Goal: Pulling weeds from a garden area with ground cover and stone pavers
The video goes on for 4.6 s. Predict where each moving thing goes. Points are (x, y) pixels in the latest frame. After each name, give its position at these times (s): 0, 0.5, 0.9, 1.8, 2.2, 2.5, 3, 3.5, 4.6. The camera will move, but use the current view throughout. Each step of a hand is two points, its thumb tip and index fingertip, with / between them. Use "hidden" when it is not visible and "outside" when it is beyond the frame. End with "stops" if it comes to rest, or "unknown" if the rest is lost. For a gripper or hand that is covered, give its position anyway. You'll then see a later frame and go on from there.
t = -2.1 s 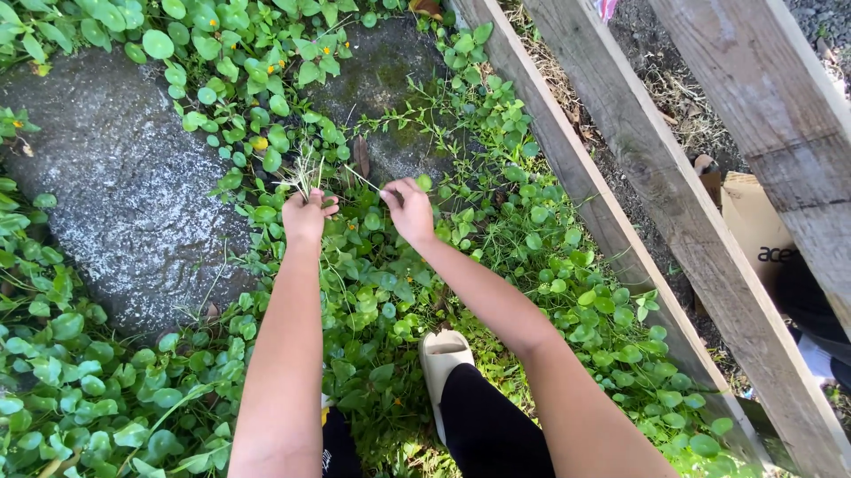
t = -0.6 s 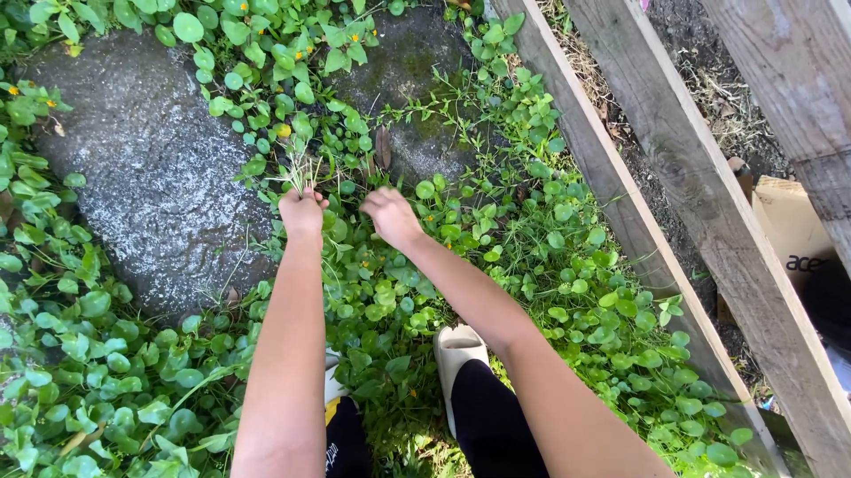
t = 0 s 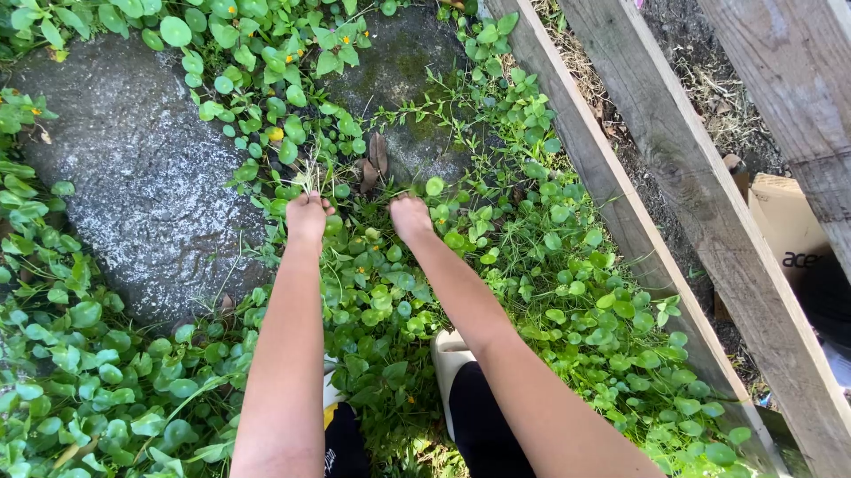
bunch of weeds with pale roots: (310, 181) (314, 179) (316, 176) (312, 174) (296, 180) (292, 182) (303, 182) (315, 179) (323, 182)
left hand: (312, 193)/(322, 197) (318, 196)/(328, 197) (321, 192)/(333, 197) (328, 182)/(331, 188) (307, 190)/(320, 192) (295, 192)/(308, 193) (308, 197)/(319, 200) (320, 195)/(334, 203) (334, 199)/(339, 200)
right hand: (402, 218)/(399, 217) (404, 208)/(404, 213) (406, 216)/(404, 223) (331, 196)/(328, 191) (366, 197)/(363, 179) (407, 226)/(400, 196) (399, 224)/(402, 224) (396, 209)/(391, 215) (385, 241)/(379, 244)

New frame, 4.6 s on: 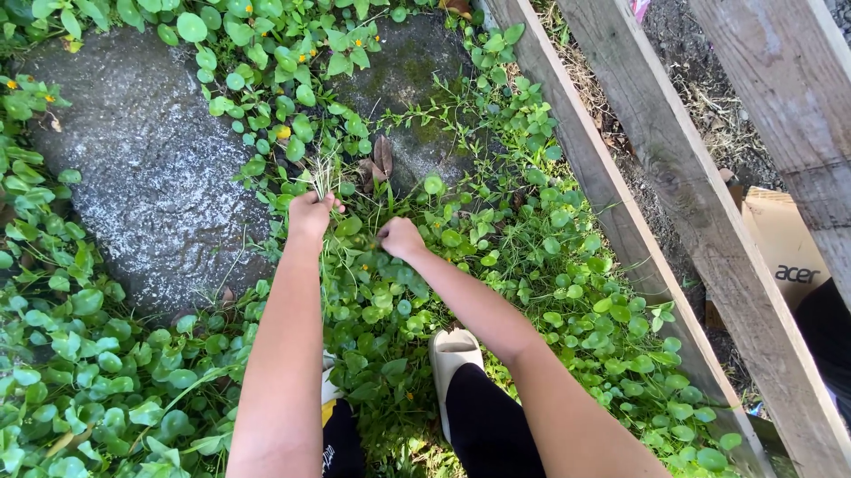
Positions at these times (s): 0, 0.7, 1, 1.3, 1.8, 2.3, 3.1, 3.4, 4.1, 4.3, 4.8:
bunch of weeds with pale roots: (322, 179) (318, 180) (312, 179) (325, 182) (301, 176) (304, 172) (302, 175) (305, 175) (310, 173) stops
left hand: (332, 196)/(337, 197) (324, 194)/(335, 198) (322, 190)/(331, 201) (340, 199)/(343, 203) (311, 192)/(317, 200) (311, 182)/(321, 189) (307, 187)/(319, 191) (312, 188)/(323, 191) (316, 185)/(327, 189) stops
right hand: (381, 240)/(375, 243) (372, 204)/(368, 213) (371, 202)/(360, 215) (377, 215)/(366, 227) (322, 193)/(323, 203) (346, 197)/(335, 199) (401, 231)/(397, 231) (404, 239)/(400, 237) (373, 202)/(366, 203) (354, 193)/(345, 187) (380, 196)/(367, 187)

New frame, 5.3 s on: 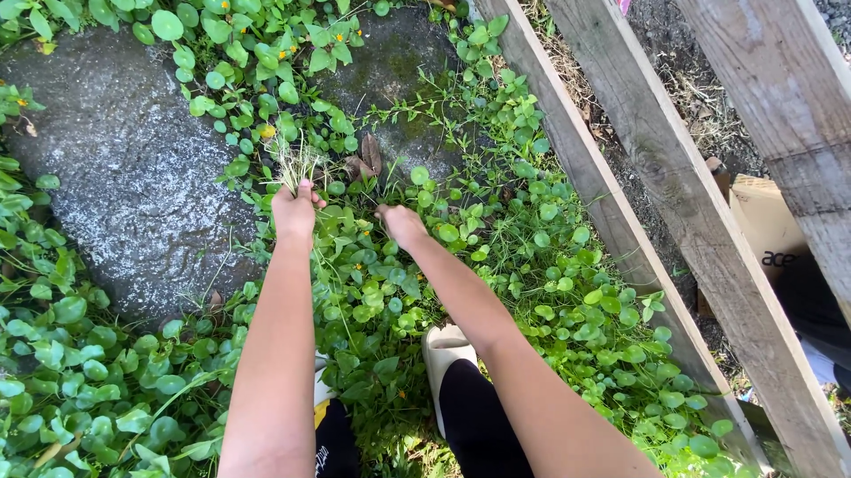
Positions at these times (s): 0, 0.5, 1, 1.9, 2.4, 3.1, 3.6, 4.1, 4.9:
bunch of weeds with pale roots: (294, 170) (293, 169) (309, 167) (309, 176) (308, 175) (314, 161) (326, 160) (304, 172) (274, 184)
left hand: (300, 183)/(311, 187) (300, 181)/(311, 185) (324, 184)/(322, 185) (320, 191)/(329, 193) (295, 176)/(318, 193) (315, 175)/(330, 189) (324, 173)/(336, 182) (308, 183)/(322, 191) (288, 203)/(282, 212)
right hand: (380, 227)/(377, 227) (368, 188)/(364, 196) (359, 201)/(317, 159) (394, 225)/(399, 220) (402, 213)/(396, 218) (398, 185)/(394, 178) (338, 186)/(337, 186) (416, 214)/(406, 191) (386, 201)/(372, 193)

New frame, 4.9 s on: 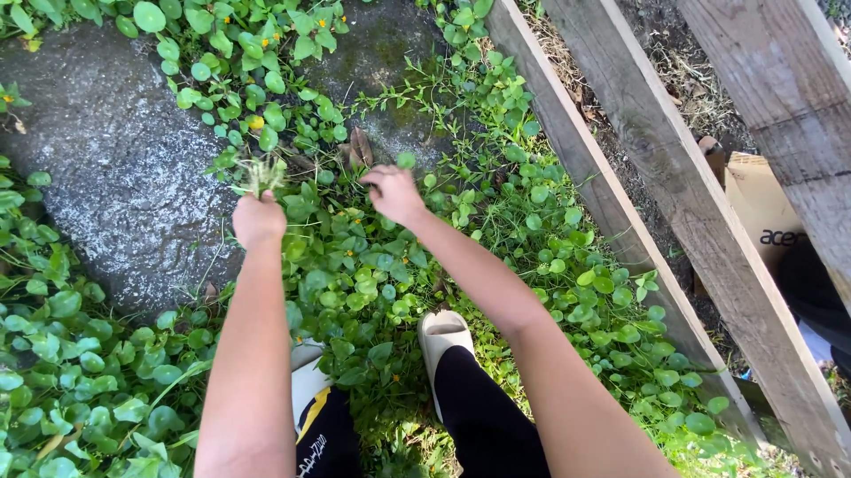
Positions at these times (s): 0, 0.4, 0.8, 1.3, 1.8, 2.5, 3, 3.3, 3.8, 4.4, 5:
bunch of weeds with pale roots: (261, 178) (229, 182) (228, 184) (240, 187) (237, 188) (253, 180) (255, 177) (263, 176) (266, 181) (290, 195) (282, 190)
grassy weed sprig: hidden hidden hidden hidden hidden hidden (345, 181) (321, 173) hidden hidden hidden
left hand: (276, 197)/(270, 206) (239, 200)/(235, 212) (242, 201)/(238, 212) (253, 202)/(256, 214) (248, 201)/(253, 214) (261, 196)/(274, 211) (260, 192)/(273, 204) (266, 189)/(280, 201) (282, 193)/(282, 201) (293, 216)/(294, 220) (284, 209)/(287, 213)
right hand: (373, 192)/(359, 184) (325, 247)/(311, 233) (361, 250)/(349, 246) (367, 252)/(357, 245) (311, 201)/(293, 174) (328, 202)/(324, 203) (356, 199)/(350, 206) (344, 195)/(337, 201) (303, 199)/(293, 199) (331, 189)/(310, 167) (331, 193)/(333, 194)

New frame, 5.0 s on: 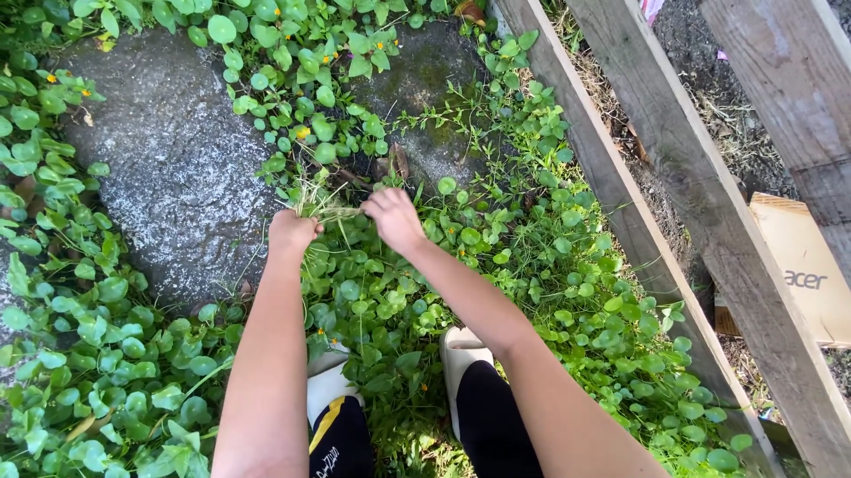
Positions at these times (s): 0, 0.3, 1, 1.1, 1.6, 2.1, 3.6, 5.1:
bunch of weeds with pale roots: (316, 203) (275, 189) (243, 192) (243, 194) (276, 190) (278, 189) stops
left hand: (316, 221)/(318, 225) (290, 209)/(292, 213) (258, 209)/(257, 219) (261, 208)/(263, 221) (289, 213)/(290, 216) (293, 207)/(297, 213) (291, 210)/(293, 219) (290, 209)/(286, 208)
right hand: (364, 209)/(365, 210) (390, 183)/(377, 180) (331, 229)/(314, 197) (352, 251)/(333, 238) (360, 273)/(349, 255) (354, 238)/(348, 233) (359, 224)/(361, 212) (364, 222)/(362, 220)

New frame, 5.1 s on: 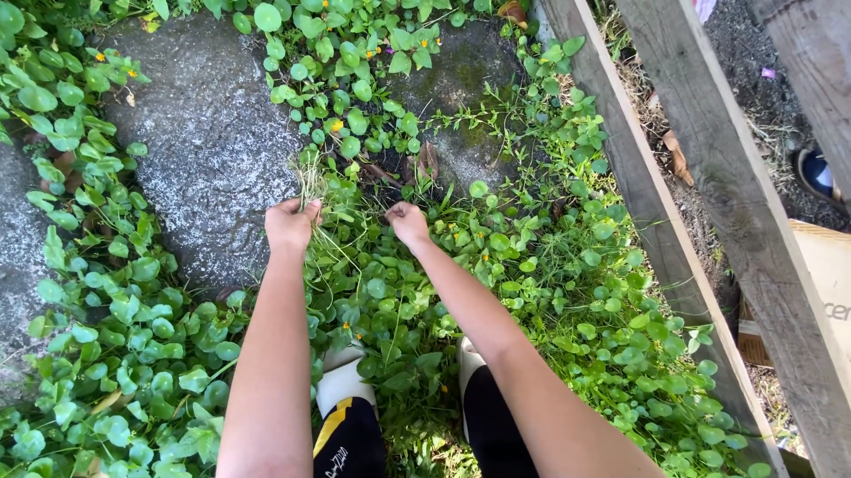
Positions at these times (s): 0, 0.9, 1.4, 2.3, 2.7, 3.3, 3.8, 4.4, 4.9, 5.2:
bunch of weeds with pale roots: (310, 185) (294, 180) (270, 183) (297, 182) (299, 185) (296, 184) (296, 186) (305, 177) (329, 168) (321, 166)
grassy weed sprig: hidden hidden hidden hidden hidden hidden hidden (369, 195) (360, 186) (339, 177)
left hand: (316, 201)/(312, 199) (294, 196)/(296, 199) (282, 206)/(288, 211) (308, 204)/(312, 212) (307, 207)/(311, 212) (307, 206)/(310, 215) (304, 207)/(308, 216) (318, 196)/(319, 205) (339, 190)/(333, 183) (328, 190)/(324, 182)
right hand: (386, 218)/(384, 216) (303, 212)/(304, 207) (339, 212)/(337, 206) (365, 191)/(369, 196) (372, 201)/(374, 211) (376, 215)/(376, 220) (378, 217)/(375, 221) (377, 205)/(372, 214) (363, 199)/(359, 195) (343, 195)/(343, 185)

